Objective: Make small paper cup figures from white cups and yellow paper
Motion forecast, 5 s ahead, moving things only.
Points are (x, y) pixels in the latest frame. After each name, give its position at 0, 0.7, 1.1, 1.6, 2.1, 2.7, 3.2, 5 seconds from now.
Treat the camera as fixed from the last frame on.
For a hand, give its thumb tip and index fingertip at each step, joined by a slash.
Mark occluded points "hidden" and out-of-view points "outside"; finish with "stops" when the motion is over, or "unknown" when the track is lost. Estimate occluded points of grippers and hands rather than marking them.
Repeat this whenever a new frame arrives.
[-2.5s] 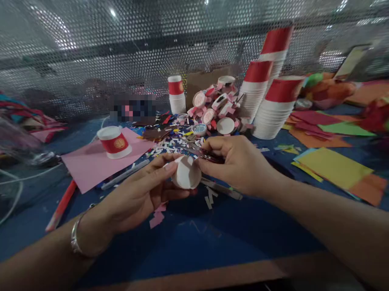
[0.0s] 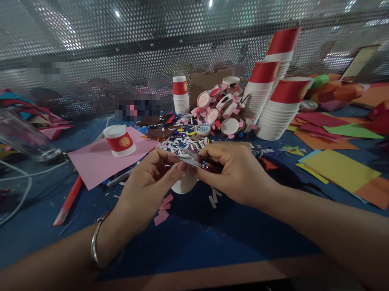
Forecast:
white paper cup base with rim: (184, 182) (186, 176) (186, 174) (188, 174) (187, 176) (182, 173) (183, 182) hidden
shallow white paper cup cutout: (190, 170) (195, 171) (196, 171) (195, 172) (189, 175) (184, 172) (184, 181) hidden
small metal thread snips: (198, 162) (205, 154) (205, 155) (204, 156) (203, 158) (200, 162) (203, 167) (190, 172)
left hand: (188, 162)/(181, 162) (187, 161)/(184, 163) (191, 169)/(185, 161) (191, 168)/(186, 160) (190, 181)/(185, 162) (187, 175)/(181, 166) (182, 186)/(183, 174) unknown
right hand: (197, 170)/(201, 171) (204, 163)/(212, 164) (203, 163)/(211, 163) (203, 163)/(213, 165) (194, 167)/(203, 167) (188, 177)/(198, 170) (187, 189)/(200, 177) (185, 182)/(211, 187)

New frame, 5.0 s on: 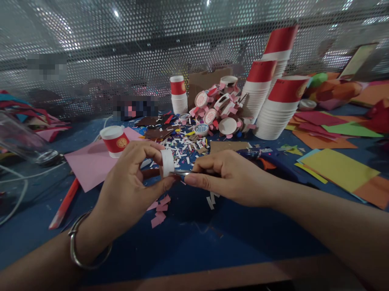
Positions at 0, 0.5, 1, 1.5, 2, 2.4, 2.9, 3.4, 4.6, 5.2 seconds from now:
white paper cup base with rim: hidden hidden (168, 165) (168, 165) (162, 170) (177, 197) (179, 206) (180, 201) (168, 182) (168, 182)
shallow white paper cup cutout: hidden hidden (172, 165) (172, 165) (165, 170) hidden hidden hidden hidden hidden
small metal thread snips: (187, 173) (187, 175) (189, 166) (189, 169) (188, 169) (192, 175) (193, 175) (195, 175) (187, 168) (186, 169)
right hand: (181, 184)/(208, 189) (183, 183)/(209, 190) (185, 176)/(211, 184) (184, 178)/(215, 185) (183, 179)/(211, 185) (183, 193)/(200, 189) (184, 199)/(208, 201) (184, 199)/(206, 195) (182, 174)/(194, 182) (184, 178)/(192, 182)

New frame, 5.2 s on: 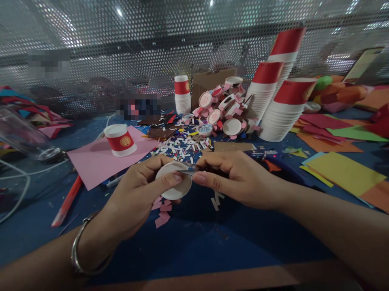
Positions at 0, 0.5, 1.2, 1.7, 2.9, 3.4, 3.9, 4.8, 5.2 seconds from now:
white paper cup base with rim: (174, 181) (183, 196) (184, 196) (181, 187) (181, 196) (181, 196) (182, 191) (178, 191) (181, 193)
small metal thread snips: (193, 169) (200, 170) (202, 175) (194, 170) (195, 176) (196, 176) (196, 175) (202, 173) (201, 173)
left hand: (187, 171)/(186, 172) (195, 185)/(192, 192) (195, 181)/(193, 192) (188, 175)/(190, 181) (193, 184)/(191, 193) (191, 187)/(186, 195) (192, 184)/(184, 196) (192, 185)/(188, 190) (191, 200)/(189, 199)
right hand: (191, 178)/(198, 182) (188, 184)/(200, 183) (195, 175)/(208, 183) (190, 180)/(200, 184) (192, 185)/(212, 192) (193, 185)/(213, 194) (193, 185)/(214, 192) (195, 165)/(223, 179) (191, 168)/(206, 181)

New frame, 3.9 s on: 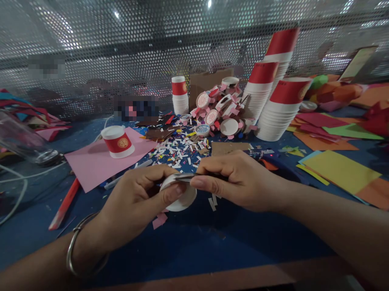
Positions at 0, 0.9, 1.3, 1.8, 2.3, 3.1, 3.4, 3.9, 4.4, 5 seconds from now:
white paper cup base with rim: (178, 192) (174, 192) (178, 194) (178, 183) (180, 177) (169, 172) stops
shallow white paper cup cutout: hidden hidden hidden (181, 182) (185, 176) (175, 172) (173, 169) stops
small metal thread snips: (192, 176) (198, 173) (197, 174) (200, 170) (201, 158) (189, 171) (188, 176) stops
left hand: (188, 185)/(181, 197) (188, 186)/(185, 191) (188, 200)/(186, 200) (185, 184)/(182, 174) (190, 198)/(189, 155) (181, 190)/(172, 163) (177, 187)/(171, 159) (177, 183)/(170, 158) (175, 185)/(170, 158) (178, 184)/(172, 158)
right hand: (190, 186)/(211, 192) (191, 166)/(219, 179) (187, 169)/(202, 181) (187, 188)/(197, 185) (189, 173)/(205, 177) (185, 182)/(201, 188) (184, 187)/(208, 192) (185, 185)/(212, 191) (185, 185)/(212, 193) (184, 185)/(215, 189)

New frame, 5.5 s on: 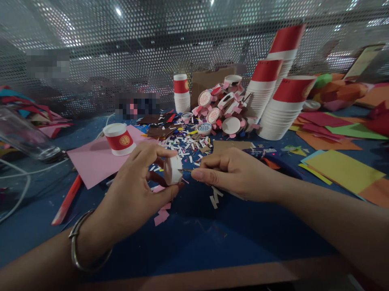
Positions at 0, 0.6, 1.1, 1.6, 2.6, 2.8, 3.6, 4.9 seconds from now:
white paper cup base with rim: (171, 170) (171, 168) (184, 196) (185, 208) (181, 198) (183, 203) (182, 186) (180, 178)
small metal thread snips: (191, 171) (193, 168) (203, 169) (199, 182) (200, 178) (199, 181) (204, 169) (197, 173)
left hand: (180, 183)/(177, 158) (180, 181)/(179, 154) (191, 185)/(186, 201) (197, 206)/(198, 207) (198, 193)/(190, 202) (198, 199)/(192, 208) (195, 184)/(188, 192) (193, 187)/(187, 187)
right hand: (188, 177)/(219, 185) (189, 173)/(217, 183) (188, 187)/(211, 182) (189, 201)/(198, 196) (194, 193)/(203, 194) (195, 194)/(207, 199) (189, 184)/(205, 184) (188, 188)/(209, 188)

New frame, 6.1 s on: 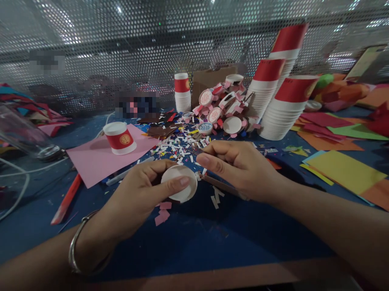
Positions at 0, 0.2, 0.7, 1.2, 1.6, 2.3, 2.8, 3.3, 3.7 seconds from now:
white paper cup base with rim: (179, 184) (180, 181) (184, 181) (182, 178) (182, 175) (177, 173) (173, 177) (177, 165) (177, 165)
shallow white paper cup cutout: hidden hidden (187, 180) (192, 181) (192, 181) (191, 175) (197, 199) (194, 202) (194, 202)
small metal thread snips: (204, 154) (202, 157) (201, 164) (205, 160) (203, 161) (207, 159) (210, 184) (208, 188) (208, 188)
left hand: (194, 177)/(190, 185) (194, 177)/(190, 174) (195, 182)/(193, 163) (197, 200)/(192, 168) (198, 193)/(189, 171) (189, 192)/(182, 163) (179, 192)/(177, 169) (155, 143)/(153, 138) (165, 148)/(165, 150)
right hand: (194, 160)/(213, 172) (192, 163)/(211, 174) (190, 177)/(203, 178) (192, 168)/(200, 173) (190, 174)/(201, 176) (194, 167)/(204, 174) (211, 191)/(220, 192) (213, 191)/(217, 192) (215, 190)/(216, 190)

